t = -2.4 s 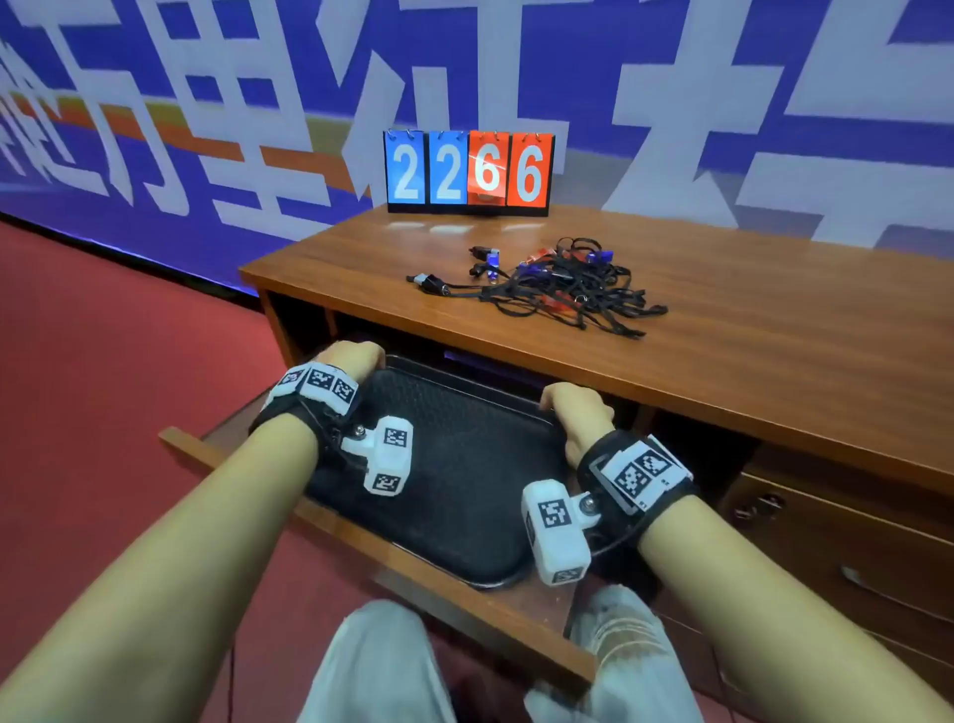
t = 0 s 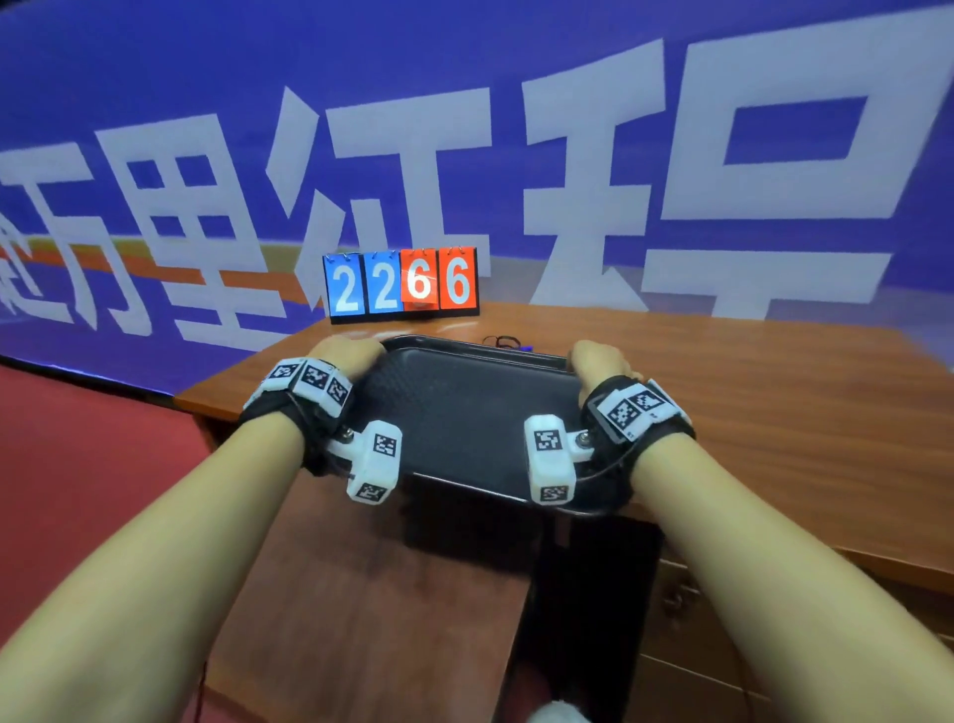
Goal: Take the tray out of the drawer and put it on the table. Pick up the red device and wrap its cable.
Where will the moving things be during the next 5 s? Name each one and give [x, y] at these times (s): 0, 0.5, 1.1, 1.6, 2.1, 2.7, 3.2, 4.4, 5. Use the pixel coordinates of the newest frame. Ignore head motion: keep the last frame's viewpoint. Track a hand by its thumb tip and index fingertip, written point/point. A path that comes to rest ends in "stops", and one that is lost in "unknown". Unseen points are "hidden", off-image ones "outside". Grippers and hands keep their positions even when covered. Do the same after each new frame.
black plastic tray: [470, 417] [595, 380] [640, 396] [640, 392] [680, 398] stops
red whistle with black cord: [469, 401] [469, 401] [469, 401] [469, 401] [469, 401] [469, 401] [460, 406] [564, 310] [562, 320]
left hand: [376, 358]/[377, 367] [518, 331]/[519, 335] [579, 342]/[570, 352] [579, 347]/[576, 347] [526, 340]/[534, 335] [463, 349]/[476, 342] [459, 358]/[469, 356] [555, 302]/[566, 313] [549, 313]/[560, 322]

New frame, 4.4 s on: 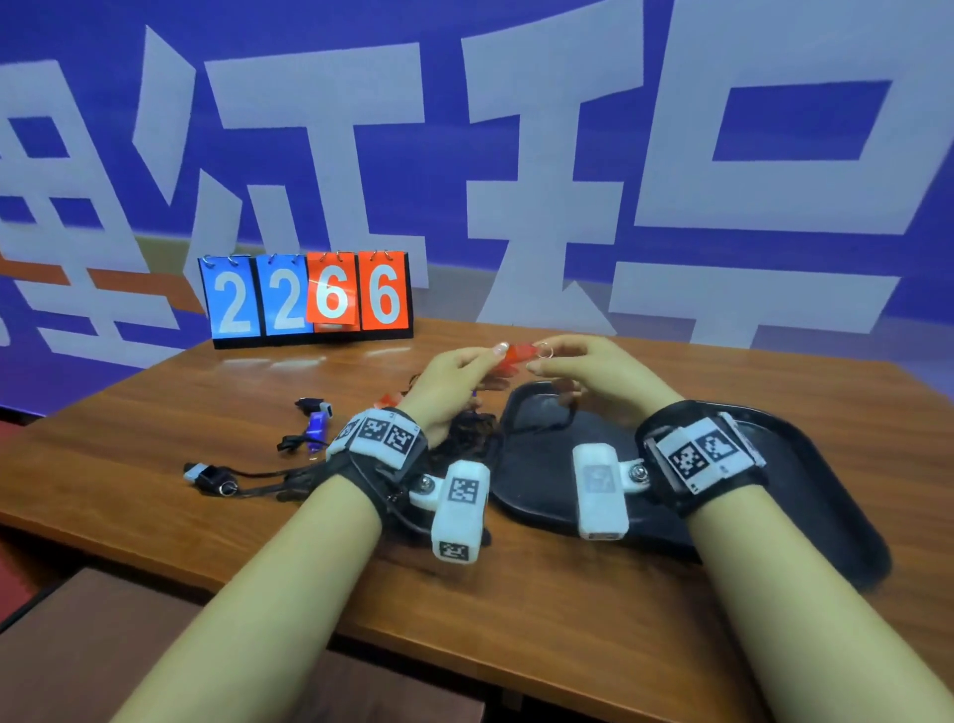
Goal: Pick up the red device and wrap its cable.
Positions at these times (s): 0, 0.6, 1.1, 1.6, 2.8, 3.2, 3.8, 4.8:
red whistle with black cord: [516, 356] [513, 368] [519, 384] [523, 391] [531, 394] [559, 423] [539, 372] [559, 431]
left hand: [503, 344]/[518, 358] [495, 357]/[511, 368] [510, 373]/[521, 374] [513, 375]/[526, 392] [523, 395]/[520, 404] [535, 424]/[535, 427] [521, 379]/[511, 390] [542, 436]/[525, 437]
right hand: [528, 370]/[524, 361] [579, 348]/[566, 339] [531, 375]/[525, 364] [534, 389]/[529, 379] [548, 395]/[543, 386] [549, 384]/[539, 374] [527, 394]/[523, 394] [525, 396]/[541, 414]

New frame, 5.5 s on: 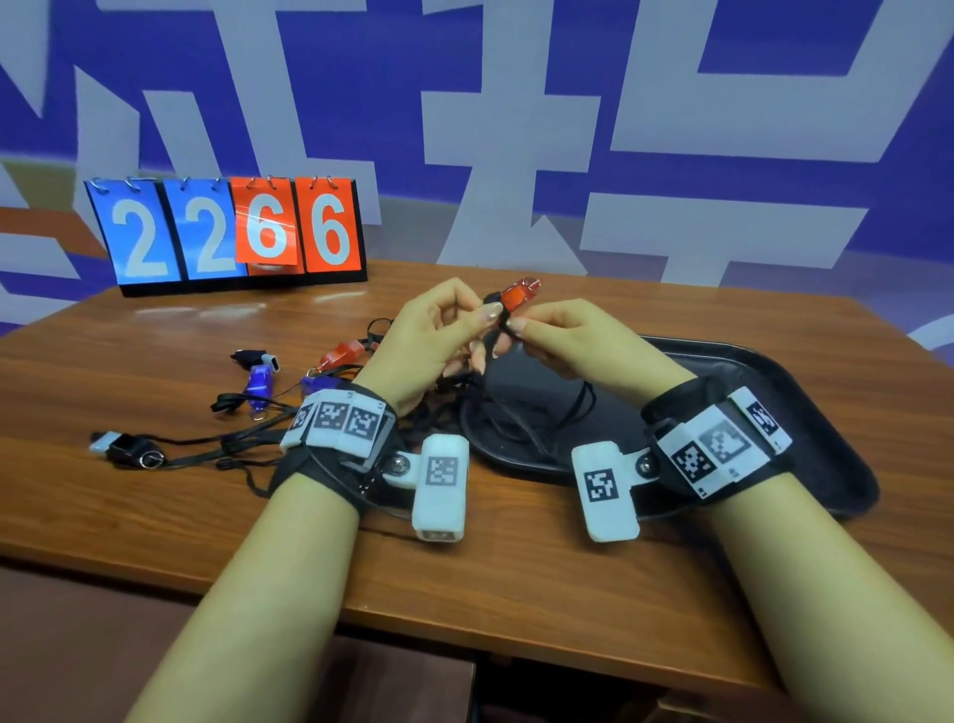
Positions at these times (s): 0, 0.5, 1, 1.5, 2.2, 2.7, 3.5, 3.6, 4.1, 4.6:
red whistle with black cord: [514, 297] [522, 331] [540, 346] [522, 305] [509, 330] [547, 358] [506, 300] [505, 307] [507, 325] [510, 318]
left hand: [496, 309]/[485, 323] [504, 335]/[487, 346] [519, 346]/[516, 356] [498, 311]/[500, 322] [501, 329]/[481, 342] [522, 354]/[514, 363] [485, 310]/[478, 318] [487, 314]/[475, 324] [501, 325]/[515, 292] [502, 327]/[513, 301]
right hand: [513, 318]/[505, 354] [527, 297]/[547, 342] [528, 294]/[555, 332] [524, 298]/[517, 334] [517, 309]/[542, 353] [526, 305]/[559, 335] [521, 320]/[512, 355] [521, 325]/[509, 354] [529, 314]/[519, 310] [538, 288]/[521, 282]

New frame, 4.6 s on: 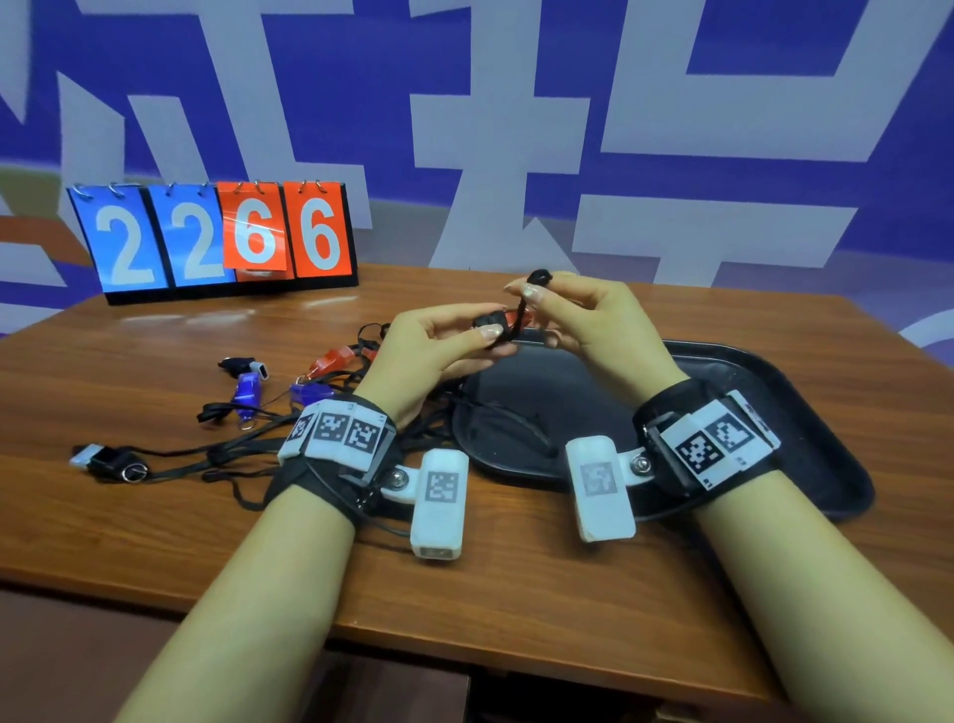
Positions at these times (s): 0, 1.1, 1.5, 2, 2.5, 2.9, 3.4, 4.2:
red whistle with black cord: [501, 322] [506, 334] [509, 334] [506, 337] [502, 333] [502, 342] stops
left hand: [494, 332]/[505, 305] [494, 334]/[503, 312] [509, 341]/[512, 321] [498, 343]/[508, 323] [497, 342]/[512, 321] [497, 347]/[515, 330] stops
right hand: [529, 291]/[511, 286] [528, 325]/[515, 322] [530, 325]/[526, 324] [524, 324]/[518, 326] [521, 320]/[517, 319] [519, 329]/[517, 329] [514, 320]/[506, 320] [509, 333]/[509, 327]

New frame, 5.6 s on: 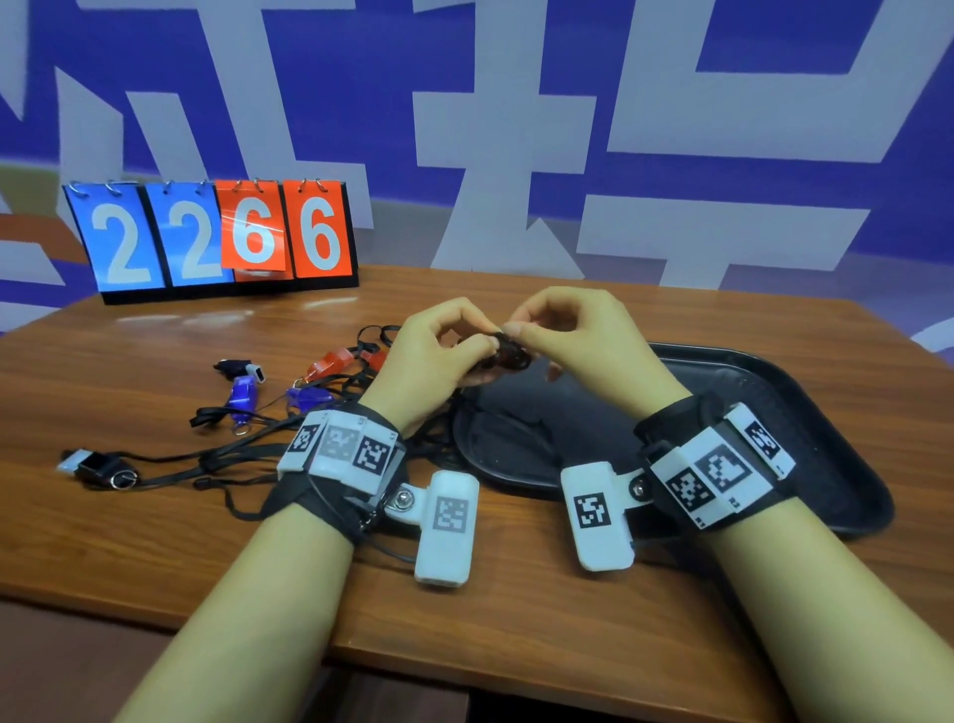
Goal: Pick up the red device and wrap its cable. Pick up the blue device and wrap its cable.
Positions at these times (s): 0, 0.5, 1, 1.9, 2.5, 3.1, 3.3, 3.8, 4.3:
red whistle with black cord: [508, 353] [511, 352] [535, 346] [516, 319] [533, 316] [532, 333] [533, 336] hidden hidden
left hand: [489, 341]/[491, 341] [500, 344]/[483, 324] [518, 334]/[515, 331] [491, 302]/[490, 302] [505, 323]/[500, 318] [485, 349]/[513, 330] [476, 334]/[506, 316] [376, 331]/[411, 313] [324, 346]/[354, 328]
right hand: [511, 325]/[513, 330] [511, 328]/[503, 331] [522, 311]/[525, 308] [532, 323]/[523, 322] [549, 334]/[548, 321] [542, 348]/[549, 338] [534, 337]/[545, 326] [458, 327]/[455, 324] [423, 345]/[431, 350]

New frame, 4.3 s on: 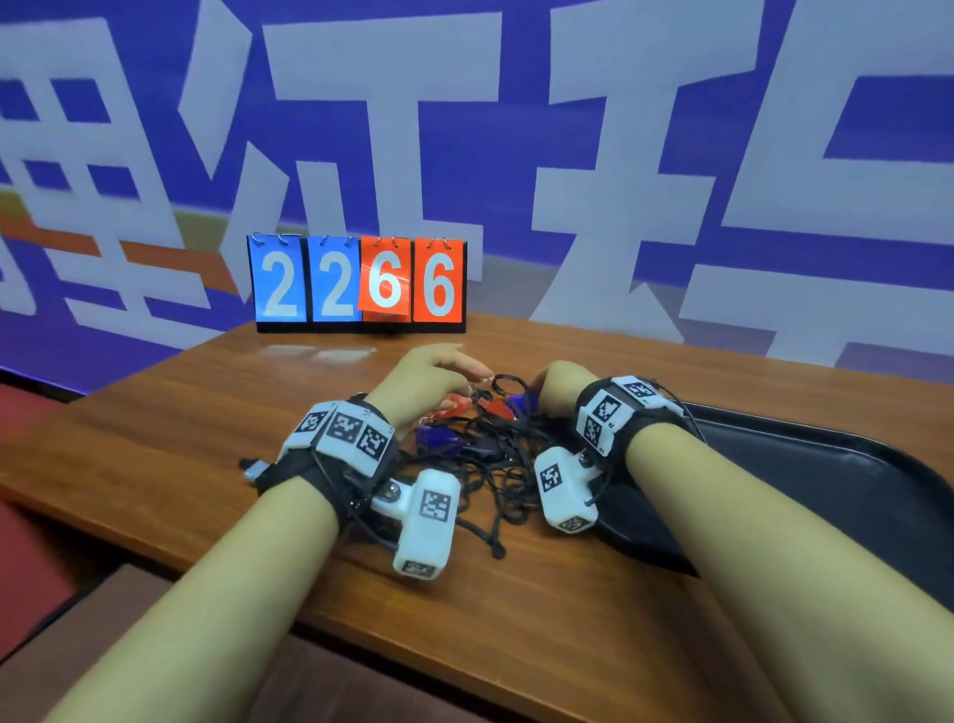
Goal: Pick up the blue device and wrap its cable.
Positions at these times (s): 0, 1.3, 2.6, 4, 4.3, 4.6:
blue whistle with black cord: [520, 402] [542, 267] [500, 319] [607, 384] [610, 397] [618, 384]
left hand: [461, 393]/[489, 380] [550, 290]/[559, 298] [532, 326]/[518, 321] [584, 382]/[589, 384] [598, 400]/[597, 396] [593, 394]/[592, 392]
right hand: [535, 398]/[539, 402] [577, 273]/[541, 304] [588, 346]/[573, 370] [652, 367]/[640, 361] [631, 384]/[622, 379] [617, 397]/[619, 398]

